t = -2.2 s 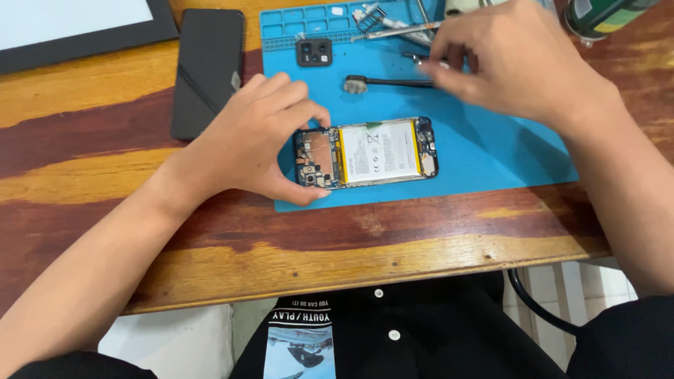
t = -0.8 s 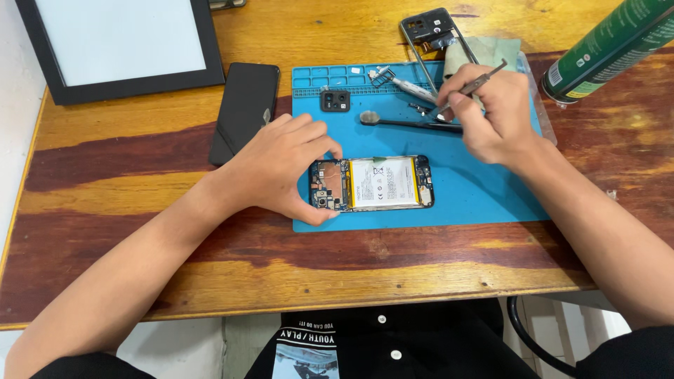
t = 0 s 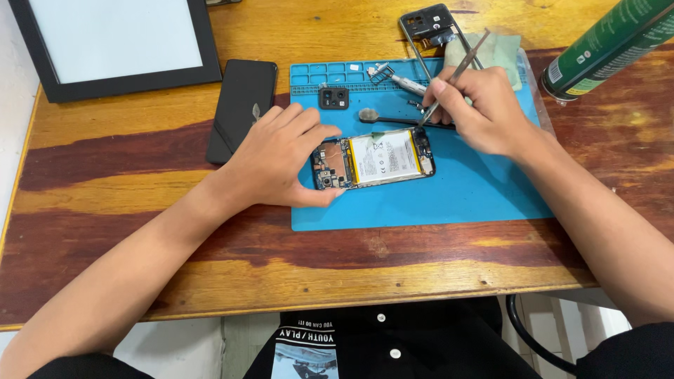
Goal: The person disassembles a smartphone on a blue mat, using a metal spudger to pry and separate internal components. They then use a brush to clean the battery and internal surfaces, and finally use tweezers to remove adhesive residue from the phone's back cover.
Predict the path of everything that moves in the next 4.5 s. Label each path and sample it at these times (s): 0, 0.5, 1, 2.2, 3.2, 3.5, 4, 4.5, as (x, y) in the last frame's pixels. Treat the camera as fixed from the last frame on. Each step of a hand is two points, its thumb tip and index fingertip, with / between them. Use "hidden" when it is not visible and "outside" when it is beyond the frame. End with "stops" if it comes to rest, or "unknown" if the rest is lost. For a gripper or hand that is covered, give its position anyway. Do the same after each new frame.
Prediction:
metal spudger: (455, 78) (453, 89) (457, 144) (422, 174) (446, 114) (443, 114) stops
left hand: (337, 192)/(332, 135) (337, 185)/(335, 129) (342, 184)/(337, 147) (316, 198)/(342, 132) (351, 221)/(346, 175) (349, 197)/(353, 187) stops
right hand: (436, 85)/(429, 101) (433, 86)/(419, 97) (420, 170)/(427, 156) (415, 186)/(423, 178) (420, 128)/(412, 126) (415, 126)/(404, 125) (410, 123)/(399, 123) (409, 125)/(398, 121)

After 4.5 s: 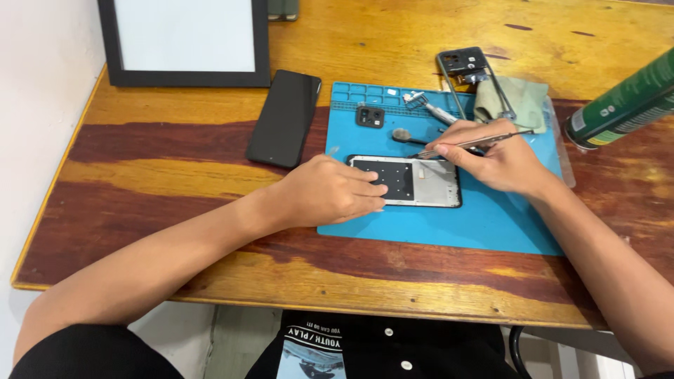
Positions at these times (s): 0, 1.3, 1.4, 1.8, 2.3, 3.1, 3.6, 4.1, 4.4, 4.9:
opened smartphone chassis: (404, 182) (403, 182) (403, 182) (407, 181) (407, 180) (407, 178) (408, 176) (412, 175) (426, 161) (416, 168)
metal spudger: (471, 144) (444, 163) (449, 163) (435, 184) (413, 188) (439, 173) (449, 159) (441, 154) (454, 143) (450, 147)
left hand: (369, 211)/(378, 202) (364, 212)/(352, 152) (360, 213)/(351, 153) (364, 205)/(367, 145) (369, 209)/(373, 147) (367, 202)/(377, 142) (367, 198)/(374, 140) (368, 200)/(364, 142) (372, 182)/(371, 123) (369, 217)/(379, 125)
right hand: (436, 154)/(426, 150) (424, 167)/(412, 157) (426, 165)/(415, 155) (421, 184)/(404, 168) (415, 199)/(396, 184) (427, 169)/(422, 141) (434, 152)/(430, 126) (419, 209)/(414, 149) (436, 194)/(426, 142) (425, 199)/(425, 147)

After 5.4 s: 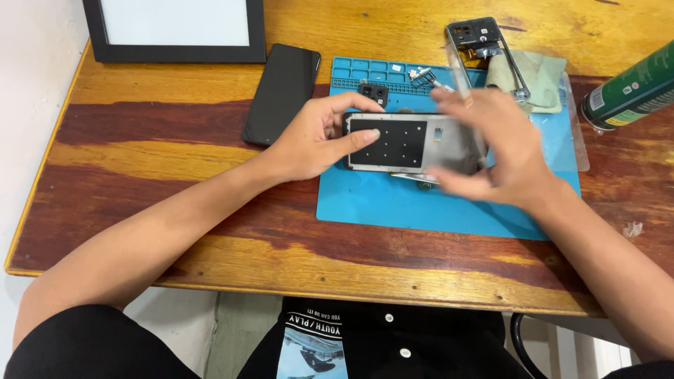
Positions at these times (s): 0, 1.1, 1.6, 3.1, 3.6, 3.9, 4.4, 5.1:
opened smartphone chassis: (413, 144) (400, 185) (381, 145) (376, 165) (373, 169) (375, 174) (379, 170) (379, 170)
metal spudger: (468, 105) (475, 126) (473, 138) (450, 161) (455, 155) (452, 167) (457, 173) (455, 173)
left hand: (373, 138)/(383, 116) (386, 153)/(429, 151) (375, 134)/(397, 110) (381, 158)/(398, 113) (361, 119)/(410, 165) (360, 121)/(412, 167) (364, 124)/(412, 165) (365, 124)/(412, 164)
right hand: (430, 167)/(445, 106) (451, 124)/(439, 113) (449, 127)/(447, 98) (434, 145)/(426, 118) (440, 148)/(427, 124) (436, 152)/(428, 128) (447, 152)/(434, 132) (442, 153)/(433, 131)

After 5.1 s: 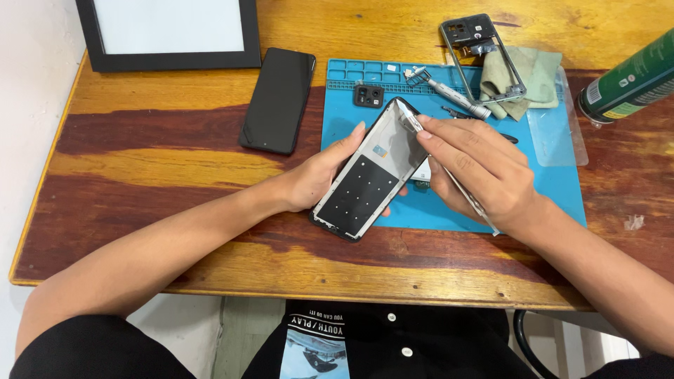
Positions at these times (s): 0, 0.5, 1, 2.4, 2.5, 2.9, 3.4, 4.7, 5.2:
opened smartphone chassis: (374, 169) (374, 170) (373, 170) (374, 167) (373, 166) (372, 164) (370, 162) (370, 143) (361, 136)
metal spudger: (449, 171) (446, 173) (443, 173) (427, 191) (407, 206) (399, 208) (393, 214) (374, 228) (380, 232)
left hand: (357, 124)/(407, 162) (357, 123)/(408, 163) (357, 124)/(407, 161) (356, 124)/(404, 158) (357, 122)/(399, 160) (349, 122)/(390, 142) (349, 121)/(390, 142) (339, 108)/(396, 129) (318, 97)/(390, 104)
right hand: (436, 151)/(425, 129) (431, 154)/(421, 134) (429, 155)/(418, 134) (414, 174)/(401, 152) (402, 193)/(389, 171) (393, 199)/(379, 176) (387, 205)/(372, 184) (365, 240)/(344, 215) (361, 228)/(339, 208)

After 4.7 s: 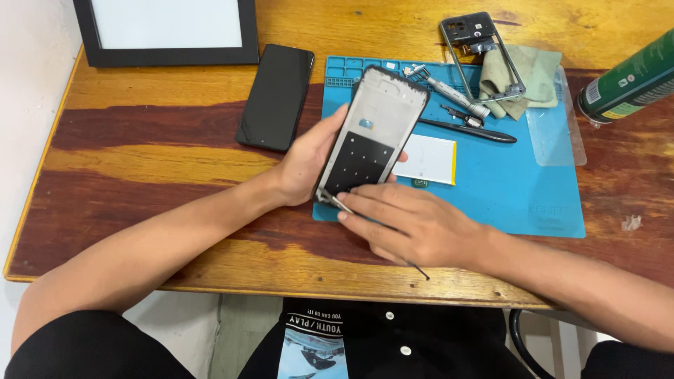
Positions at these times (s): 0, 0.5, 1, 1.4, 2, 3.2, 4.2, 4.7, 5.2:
opened smartphone chassis: (372, 140) (363, 132) (364, 131) (366, 130) (367, 128) (370, 129) (357, 141) stops
metal spudger: (375, 225) (381, 229) (382, 215) (391, 209) (416, 194) (441, 205) (437, 191) (440, 175) (443, 165)
left hand: (341, 105)/(399, 126) (321, 93)/(393, 100) (330, 93)/(394, 98) (331, 94)/(396, 101) (331, 93)/(398, 103) (337, 97)/(403, 114) (358, 125)/(371, 120) (358, 122)/(376, 116) (355, 126)/(377, 118)
right hand: (366, 237)/(345, 212) (362, 225)/(340, 204) (365, 223)/(339, 203) (385, 217)/(350, 199) (408, 202)/(373, 198) (434, 216)/(385, 209) (407, 194)/(393, 193) (406, 170)/(392, 170) (410, 152)/(394, 149)

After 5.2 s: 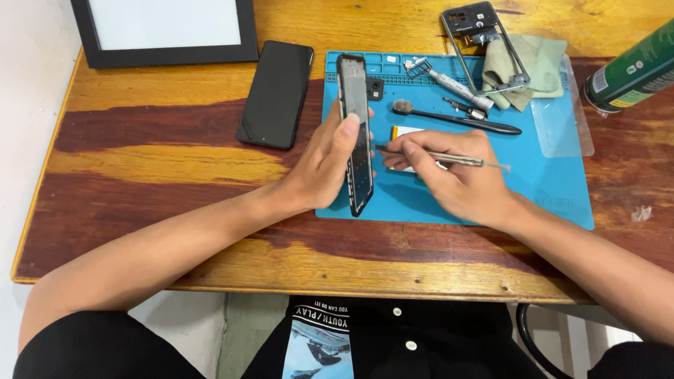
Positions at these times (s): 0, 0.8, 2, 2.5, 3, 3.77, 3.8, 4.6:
opened smartphone chassis: (356, 135) (381, 154) (357, 118) (352, 112) (388, 134) (412, 144) stops
white battery with yellow edges: (414, 135) (414, 135) (414, 135) (429, 145) (443, 117) stops
metal spudger: (442, 157) (497, 139) (473, 119) (449, 135) (480, 96) hidden hidden hidden
black toothbrush: (457, 120) (457, 120) (457, 120) (459, 111) (461, 102) (481, 94) (478, 97) (448, 119)
left hand: (350, 119)/(374, 111) (384, 179)/(391, 133) (362, 143)/(355, 81) (349, 128)/(340, 76) (385, 174)/(378, 94) (398, 181)/(380, 102) (397, 181)/(381, 102) (394, 182)/(386, 107)
right hand: (409, 144)/(392, 142) (462, 107)/(444, 93) (453, 100)/(459, 88) (434, 177)/(447, 128) (483, 127)/(488, 105) (479, 102)/(489, 106) (474, 106)/(483, 108) (445, 129)/(457, 125)

